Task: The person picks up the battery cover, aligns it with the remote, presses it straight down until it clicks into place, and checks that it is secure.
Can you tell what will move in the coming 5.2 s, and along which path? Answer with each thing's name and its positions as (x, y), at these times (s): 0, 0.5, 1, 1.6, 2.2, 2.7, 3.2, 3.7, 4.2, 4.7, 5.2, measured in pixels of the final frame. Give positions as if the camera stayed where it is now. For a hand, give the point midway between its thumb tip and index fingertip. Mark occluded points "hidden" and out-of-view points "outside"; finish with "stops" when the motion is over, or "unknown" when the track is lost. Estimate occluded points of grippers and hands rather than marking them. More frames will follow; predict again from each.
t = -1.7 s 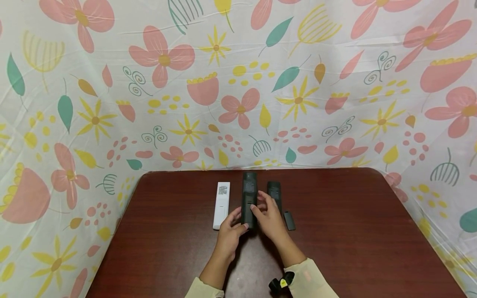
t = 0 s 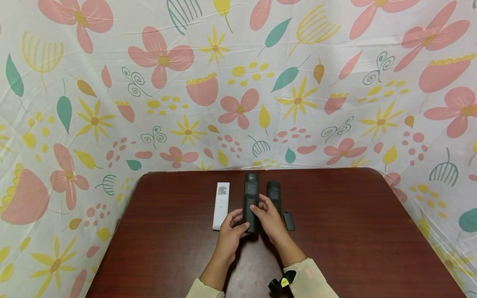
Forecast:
right hand: (262, 199) (261, 199) (261, 199) (262, 199) (260, 202) (261, 206) (261, 208) (261, 209) stops

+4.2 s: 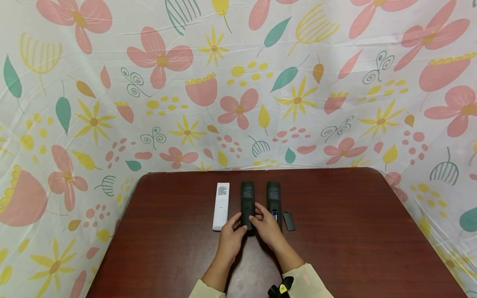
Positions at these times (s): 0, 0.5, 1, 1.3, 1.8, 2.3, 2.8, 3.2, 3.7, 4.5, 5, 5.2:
left hand: (251, 219) (251, 220) (251, 221) (251, 220) (252, 222) (252, 222) (251, 219) (252, 217) (257, 217) (268, 222) (275, 225) (278, 226)
right hand: (260, 209) (259, 210) (259, 212) (259, 213) (258, 214) (259, 215) (258, 213) (262, 209) (269, 208) (282, 210) (291, 213) (293, 214)

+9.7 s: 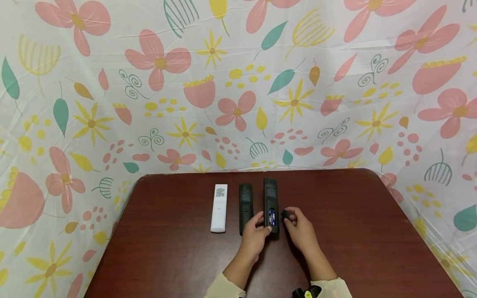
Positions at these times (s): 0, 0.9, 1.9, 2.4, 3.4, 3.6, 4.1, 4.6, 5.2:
black remote control: (271, 205) (264, 204) (261, 201) (260, 201) (261, 201) stops
black battery cover: (286, 216) (279, 209) (264, 211) (263, 211) (262, 212) (262, 212) (262, 213) stops
left hand: (275, 219) (268, 218) stops
right hand: (294, 214) (286, 206) (273, 205) (270, 206) (270, 207) (270, 208) (275, 203) stops

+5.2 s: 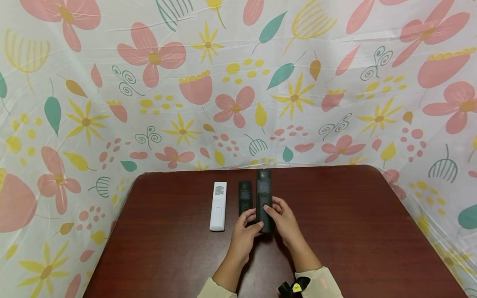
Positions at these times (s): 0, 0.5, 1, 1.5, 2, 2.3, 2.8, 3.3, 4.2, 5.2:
black remote control: (264, 201) (265, 202) (265, 202) (266, 201) (268, 202) (269, 202) (271, 204) (272, 206) stops
black battery cover: (264, 214) (264, 214) (265, 214) (265, 215) (267, 215) (269, 215) (271, 217) (273, 219) stops
left hand: (267, 215) (268, 215) (268, 216) (269, 216) (270, 218) (271, 218) (274, 221) (275, 224) stops
right hand: (273, 201) (274, 202) (274, 202) (275, 202) (278, 201) (281, 202) (282, 203) (283, 205) (286, 208) (290, 205)

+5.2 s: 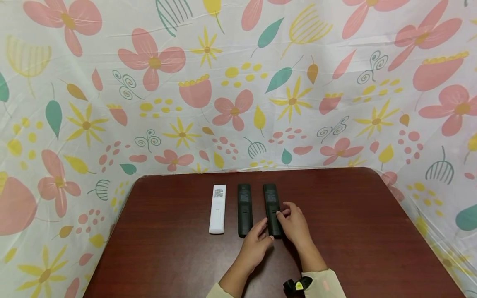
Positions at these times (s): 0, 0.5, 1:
left hand: (277, 226) (268, 214) (252, 198)
right hand: (289, 207) (282, 202) (278, 196)

